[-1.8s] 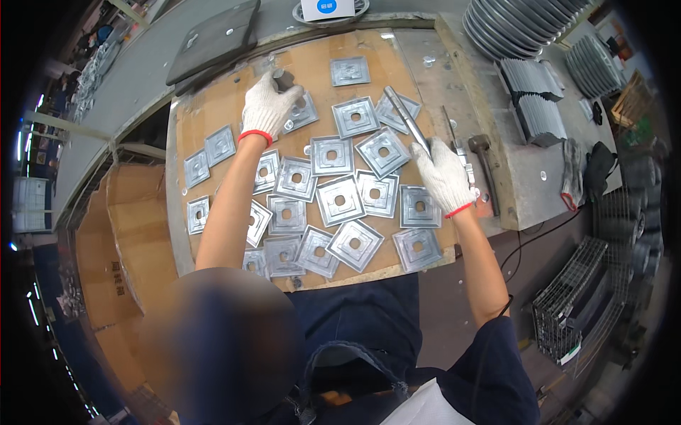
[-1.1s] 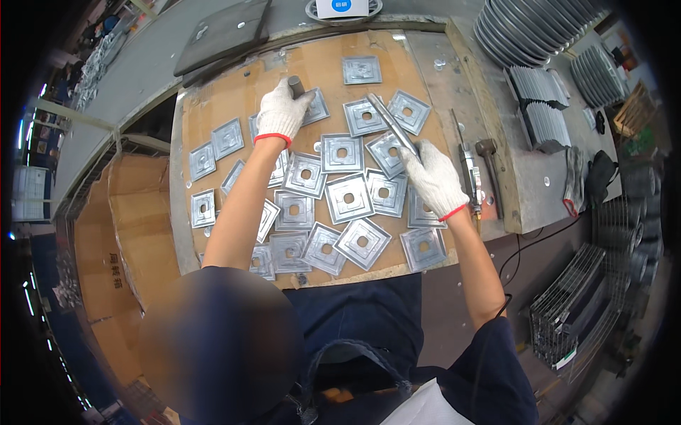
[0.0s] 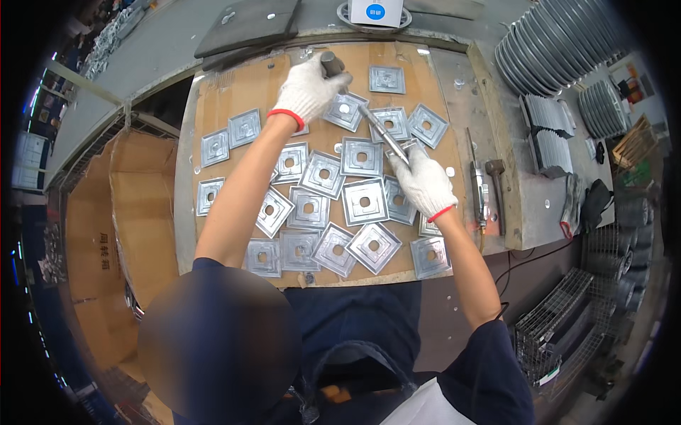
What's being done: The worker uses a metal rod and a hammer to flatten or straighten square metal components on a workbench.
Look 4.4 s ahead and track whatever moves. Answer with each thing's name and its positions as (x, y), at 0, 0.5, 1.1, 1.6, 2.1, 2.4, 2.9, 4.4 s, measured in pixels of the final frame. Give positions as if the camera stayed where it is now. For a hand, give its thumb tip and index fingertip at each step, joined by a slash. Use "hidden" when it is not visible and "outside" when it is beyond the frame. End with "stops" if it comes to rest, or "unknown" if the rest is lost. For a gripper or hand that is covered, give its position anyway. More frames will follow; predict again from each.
long shiny metal rod: (387, 138) (395, 137) (405, 148) (401, 157) (385, 38) (371, 81) (390, 124) (386, 155)
short dark metal punch: (332, 65) (302, 84) (338, 86) (341, 90) (343, 91) (345, 90) (342, 80) (282, 100)
left hand: (346, 77)/(334, 77) (320, 94)/(308, 91) (356, 97)/(334, 91) (357, 99)/(339, 95) (356, 100)/(340, 96) (358, 100)/(343, 96) (350, 95)/(339, 87) (295, 106)/(275, 102)
right hand: (393, 158)/(407, 160) (404, 157)/(415, 159) (411, 170)/(421, 172) (408, 175)/(416, 182) (376, 77)/(387, 77) (384, 106)/(403, 115) (394, 149)/(408, 154) (392, 177)/(404, 180)

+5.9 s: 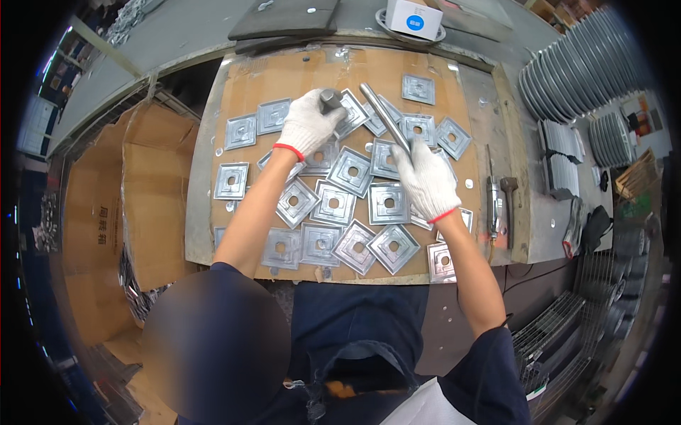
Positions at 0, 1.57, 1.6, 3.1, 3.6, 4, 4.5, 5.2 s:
long shiny metal rod: (387, 121) (345, 135) (341, 131) (357, 128) (360, 122) (364, 123) (303, 44) (319, 47)
short dark metal punch: (329, 101) (272, 96) (272, 96) (286, 81) (295, 91) (297, 94) stops
square metal plate: (348, 113) (352, 126) stops
square metal plate: (275, 116) (282, 116) (282, 116) (305, 113) (309, 115) stops
left hand: (345, 112)/(336, 101) (285, 101)/(270, 100) (285, 102)/(271, 100) (301, 87)/(293, 86) (305, 96)/(297, 96) (307, 100)/(298, 99) stops
right hand: (393, 148)/(408, 155) (353, 150)/(373, 164) (350, 148)/(370, 161) (362, 154)/(378, 154) (368, 146)/(383, 152) (370, 144)/(385, 153) (310, 83)/(333, 82) (315, 89)/(337, 93)

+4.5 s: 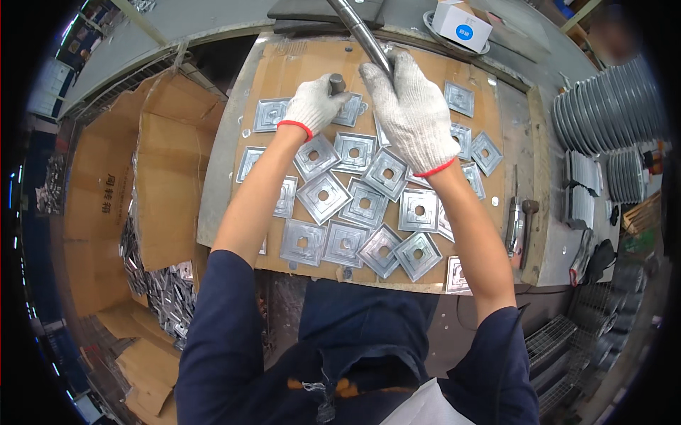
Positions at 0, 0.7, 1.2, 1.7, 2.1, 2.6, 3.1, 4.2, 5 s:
long shiny metal rod: (362, 34) (376, 40) (390, 90) (381, 94) (379, 119) (315, 84) (260, 50) (338, 110) (275, 86)
short dark metal punch: (336, 84) (338, 85) (330, 81) (282, 71) (265, 94) stops
left hand: (350, 95)/(338, 89) (349, 95)/(335, 92) (345, 90)/(332, 86) (298, 79)/(286, 77) (277, 100)/(263, 99) (278, 103)/(264, 100) (279, 101)/(266, 98) (278, 103)/(265, 102) (284, 104)/(269, 101)
right hand: (365, 77)/(386, 79) (367, 84)/(386, 91) (392, 132)/(408, 141) (388, 121)/(400, 129) (386, 141)/(400, 152) (329, 112)/(349, 120) (265, 90)/(291, 90) (346, 137)/(362, 145) (287, 104)/(312, 103)

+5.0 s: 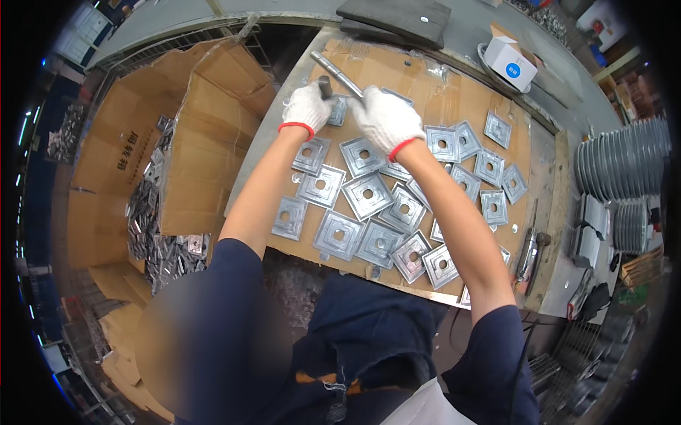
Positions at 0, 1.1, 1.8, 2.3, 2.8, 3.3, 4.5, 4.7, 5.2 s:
long shiny metal rod: (343, 80) (435, 151) (521, 222) (522, 204) (564, 132) (545, 126) (552, 190) (556, 199) (556, 199)
short dark metal punch: (325, 87) (360, 74) (511, 113) (509, 115) (509, 114) (509, 116) (554, 186) stops
left hand: (340, 99)/(324, 93) (375, 84)/(362, 82) (507, 122)/(494, 112) (503, 124)/(491, 111) (502, 126)/(489, 115) (506, 129)/(492, 117) (536, 149)/(528, 141) (437, 117)/(424, 101) (297, 226)/(267, 178)
right hand: (352, 100)/(372, 105) (441, 180)/(446, 186) (510, 246)/(503, 257) (512, 226)/(504, 234) (551, 150)/(545, 160) (538, 146)/(538, 159) (526, 213)/(538, 202) (482, 264)/(499, 235) (485, 278)/(504, 244)

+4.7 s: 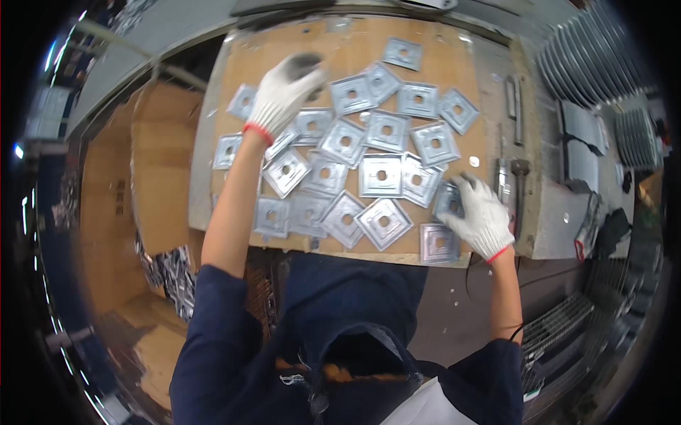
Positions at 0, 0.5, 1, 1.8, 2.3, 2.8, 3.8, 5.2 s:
square metal plate: (451, 204) (456, 207) (417, 239) hidden hidden hidden hidden hidden
square metal plate: (439, 242) (439, 242) (414, 248) hidden hidden hidden hidden hidden
square metal plate: (230, 214) (229, 212) (234, 223) (276, 223) (282, 186) (300, 184) hidden hidden
square metal plate: (271, 216) (271, 216) (271, 216) (284, 223) (289, 186) (308, 185) hidden hidden
square metal plate: (384, 222) (384, 222) (384, 222) (346, 221) (378, 175) (399, 185) hidden hidden
square metal plate: (346, 219) (346, 219) (346, 219) (339, 219) (372, 175) (394, 185) hidden hidden
square metal plate: (310, 215) (310, 215) (310, 215) (310, 215) (310, 215) (310, 215) (332, 239) hidden
square metal plate: (381, 175) (381, 175) (381, 175) (381, 175) (387, 175) (406, 184) hidden hidden
square metal plate: (417, 180) (417, 180) (417, 180) (417, 180) (437, 174) hidden hidden hidden
square metal plate: (387, 131) (387, 131) (387, 131) (387, 131) (387, 131) (387, 131) (387, 131) (399, 153)
square metal plate: (345, 141) (345, 141) (345, 141) (345, 141) (345, 141) (345, 141) (345, 141) (364, 143)
square metal plate: (325, 173) (325, 173) (325, 173) (325, 173) (325, 173) (325, 173) (319, 186) hidden
square metal plate: (285, 171) (285, 171) (285, 171) (285, 171) (297, 172) (308, 184) hidden hidden
left hand: (322, 75)/(314, 64) (247, 220)/(212, 186) (241, 242)/(227, 203) (274, 238)/(273, 199) (276, 200)/(278, 160) (284, 196)/(306, 152) (309, 249)/(335, 207) (351, 162)/(372, 113)
right hand: (443, 214)/(456, 175) (449, 230)/(462, 185) (410, 256)/(426, 218) (347, 233)/(354, 200) (382, 201)/(391, 155) (411, 203)/(408, 157) (428, 166)/(452, 129) (412, 190)/(420, 129)

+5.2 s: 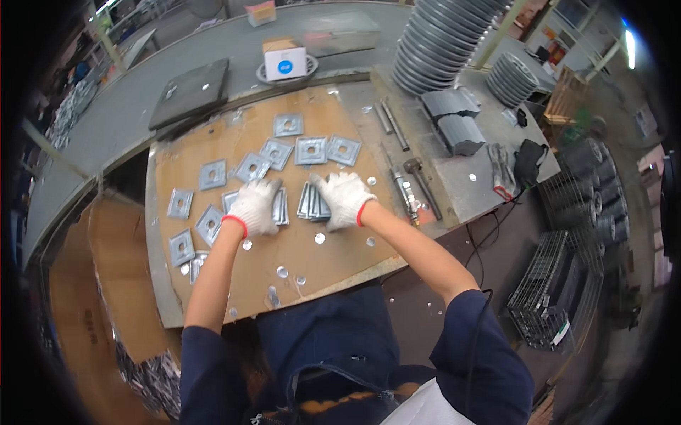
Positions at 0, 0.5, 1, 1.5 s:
left hand: (274, 225)/(277, 180) (250, 207)/(229, 206) (249, 204)/(259, 218) (264, 222)/(263, 208)
right hand: (332, 226)/(317, 176) (329, 217)/(328, 168) (281, 238)/(258, 185) (281, 216)/(288, 208)

